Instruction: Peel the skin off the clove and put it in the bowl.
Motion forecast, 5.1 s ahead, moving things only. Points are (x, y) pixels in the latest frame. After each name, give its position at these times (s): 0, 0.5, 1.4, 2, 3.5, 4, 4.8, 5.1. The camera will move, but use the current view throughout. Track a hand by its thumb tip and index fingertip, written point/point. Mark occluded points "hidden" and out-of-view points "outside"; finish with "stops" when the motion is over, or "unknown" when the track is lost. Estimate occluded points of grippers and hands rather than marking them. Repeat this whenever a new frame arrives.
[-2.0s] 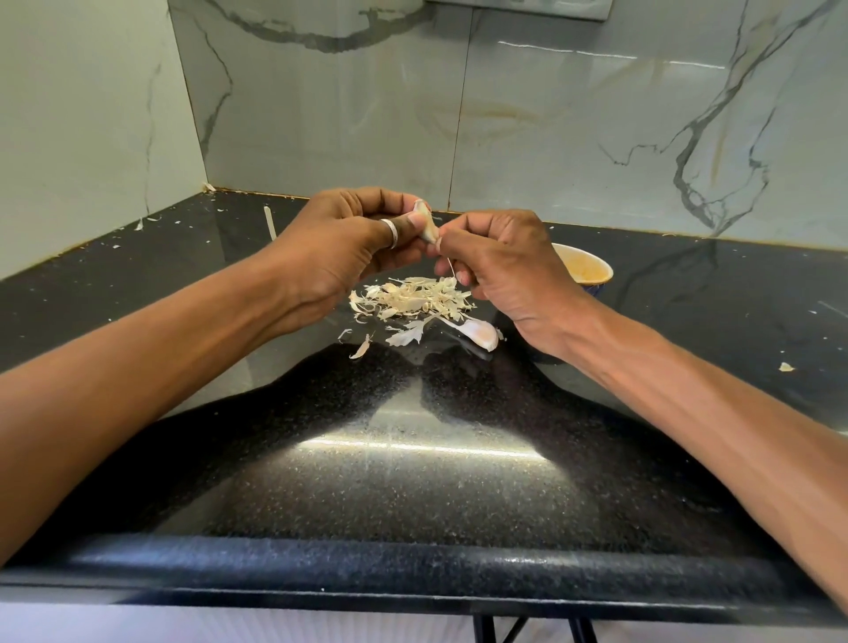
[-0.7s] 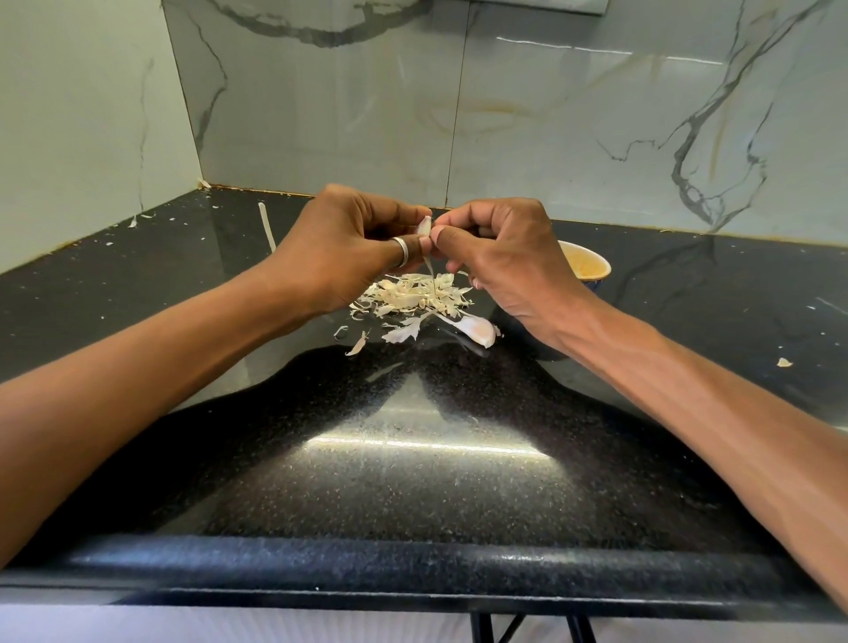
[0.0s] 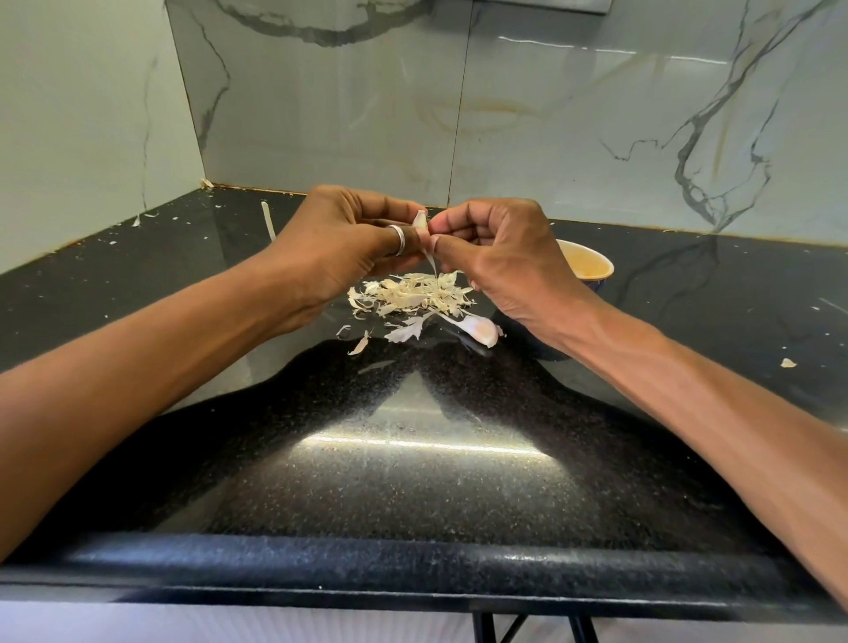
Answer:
small garlic clove: (421, 225) (428, 234) (403, 205) (402, 207) (418, 234) (422, 232) (423, 240) (416, 233)
left hand: (421, 245)/(428, 225) (429, 248)/(436, 228) (395, 212)/(407, 199) (393, 216)/(405, 199) (409, 242)/(426, 230) (425, 240)/(434, 232) (420, 243)/(428, 238) (406, 229)/(419, 225)
right hand: (427, 244)/(431, 231) (438, 239)/(436, 238) (448, 234)/(445, 242) (475, 212)/(467, 222) (454, 218)/(445, 226) (422, 231)/(426, 217) (435, 222)/(432, 229) (449, 221)/(444, 222)

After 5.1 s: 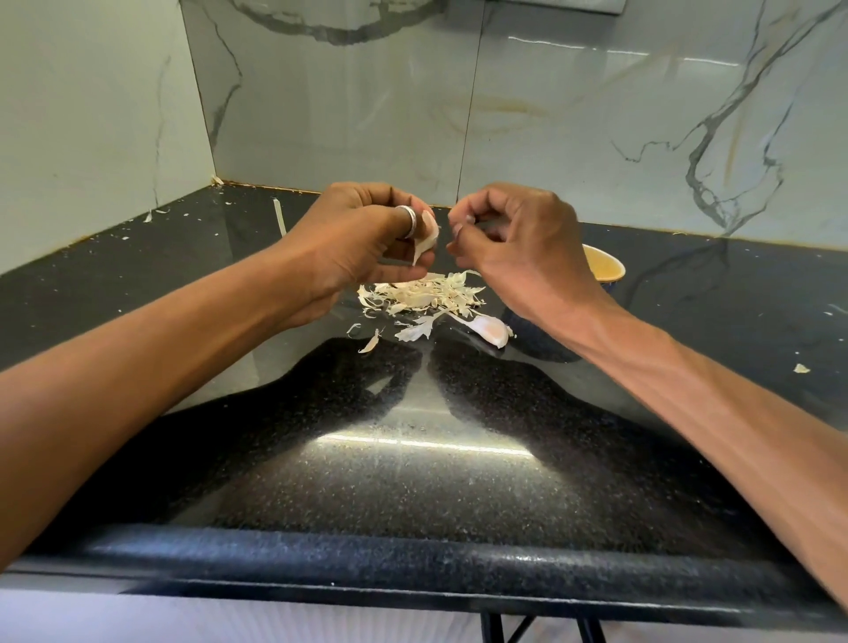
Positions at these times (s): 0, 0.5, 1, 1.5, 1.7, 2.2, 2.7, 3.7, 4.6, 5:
left hand: (418, 229)/(431, 224) (415, 220)/(419, 214) (426, 227)/(434, 216) (420, 232)/(436, 224) (423, 235)/(439, 224) (421, 226)/(430, 222) (433, 229)/(441, 216) (433, 242)/(453, 233) (434, 245)/(441, 244) (429, 233)/(432, 230)
right hand: (461, 221)/(455, 222) (410, 249)/(428, 253) (442, 243)/(435, 259) (476, 206)/(467, 222) (474, 217)/(464, 220) (413, 250)/(432, 247) (444, 237)/(442, 248) (461, 209)/(461, 223) (501, 193)/(495, 208) (460, 213)/(462, 220)

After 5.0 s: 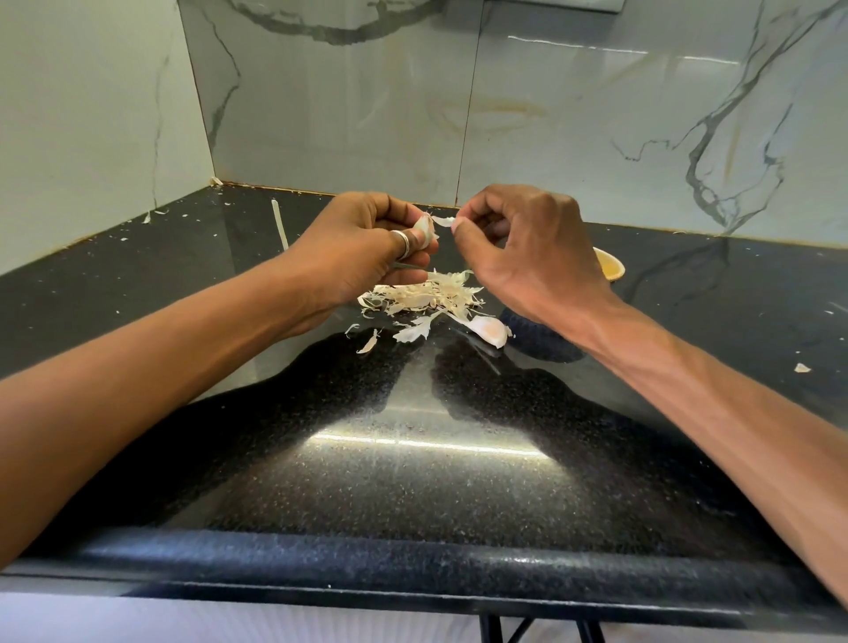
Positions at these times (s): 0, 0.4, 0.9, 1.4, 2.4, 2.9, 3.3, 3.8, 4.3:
small garlic clove: (424, 231) (429, 232) (431, 236) (434, 234) (442, 230) (436, 237) (436, 237) (434, 227) (432, 235)
left hand: (428, 233)/(431, 230) (433, 237)/(438, 233) (437, 237)/(436, 237) (439, 235)/(434, 235) (429, 230)/(421, 205) (420, 228)/(418, 207) (414, 230)/(416, 213) (410, 232)/(416, 215) (422, 235)/(416, 210)
right hand: (458, 213)/(460, 220) (429, 234)/(445, 226) (453, 219)/(454, 229) (464, 225)/(461, 223) (441, 233)/(447, 226) (433, 246)/(435, 236) (434, 246)/(434, 240) (435, 242)/(425, 210) (434, 250)/(437, 231)

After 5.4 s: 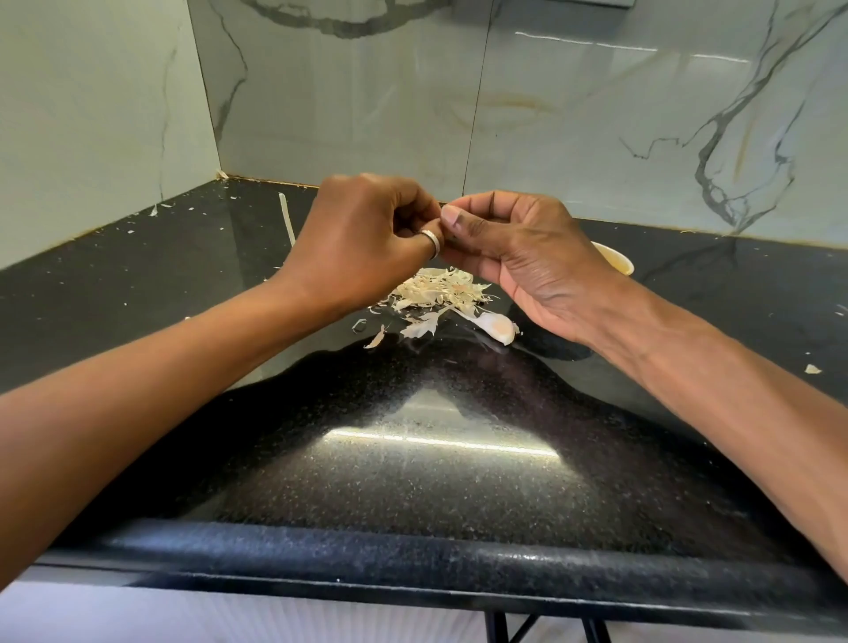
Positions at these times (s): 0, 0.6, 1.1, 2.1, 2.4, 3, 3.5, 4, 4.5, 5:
small garlic clove: (443, 223) (443, 226) (450, 230) (443, 236) (444, 236) (443, 228) (444, 223) (441, 239) (439, 255) (441, 257)
left hand: (441, 218)/(440, 215) (430, 210)/(437, 209) (423, 219)/(432, 220) (435, 234)/(437, 245) (417, 244)/(433, 248) (446, 239)/(443, 227) (447, 235)/(449, 215) (441, 240)/(444, 238) (431, 256)/(442, 250) (431, 251)/(444, 241)
right hand: (452, 227)/(444, 221) (448, 235)/(443, 218) (458, 225)/(459, 224) (448, 247)/(446, 231) (454, 246)/(448, 229) (454, 237)/(452, 228) (449, 243)/(449, 229) (447, 241)/(438, 249) (445, 245)/(445, 266) (450, 249)/(460, 282)

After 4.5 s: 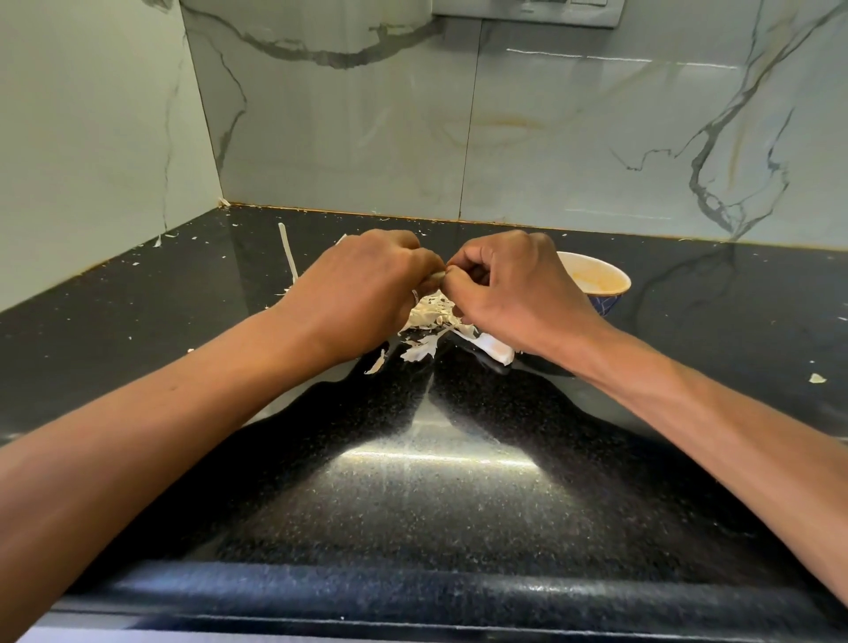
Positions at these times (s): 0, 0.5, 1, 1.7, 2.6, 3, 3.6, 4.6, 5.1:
small garlic clove: (437, 277) (439, 279) (442, 270) (447, 257) (440, 259) (443, 245) (437, 234) (443, 246) (432, 224)
left hand: (429, 278)/(440, 272) (429, 274)/(442, 264) (425, 277)/(431, 279) (430, 264)/(448, 261) (440, 264)/(445, 245) (444, 253)/(452, 247) (438, 241)/(445, 229) (451, 254)/(454, 235) (443, 230)/(433, 213)
right hand: (443, 268)/(444, 288) (448, 271)/(459, 303) (448, 270)/(464, 305) (464, 258)/(455, 288) (460, 262)/(451, 267) (460, 253)/(454, 261) (469, 237)/(455, 249) (455, 250)/(448, 263) (460, 261)/(454, 262)

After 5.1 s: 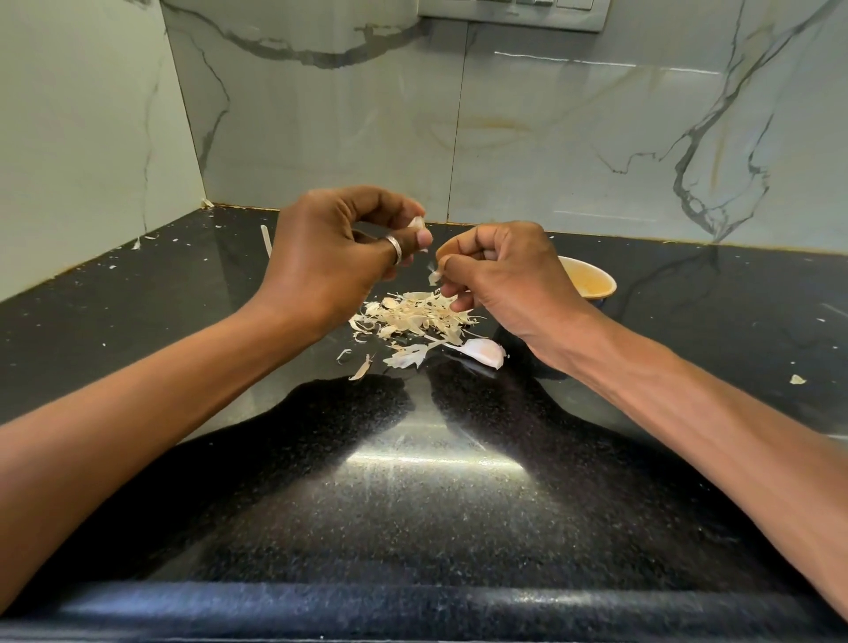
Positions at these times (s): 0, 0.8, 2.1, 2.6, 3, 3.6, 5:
small garlic clove: (417, 227) (423, 261) (428, 262) (426, 266) (425, 267) (432, 267) (436, 251)
left hand: (428, 233)/(418, 216) (424, 258)/(425, 244) (407, 253)/(415, 256) (401, 259)/(414, 265) (400, 256)/(409, 268) (399, 250)/(408, 268) (432, 256)/(425, 259)
right hand: (446, 264)/(440, 265) (429, 263)/(426, 256) (415, 285)/(404, 250) (425, 283)/(411, 256) (410, 284)/(408, 257) (421, 275)/(427, 258) (437, 266)/(429, 238)

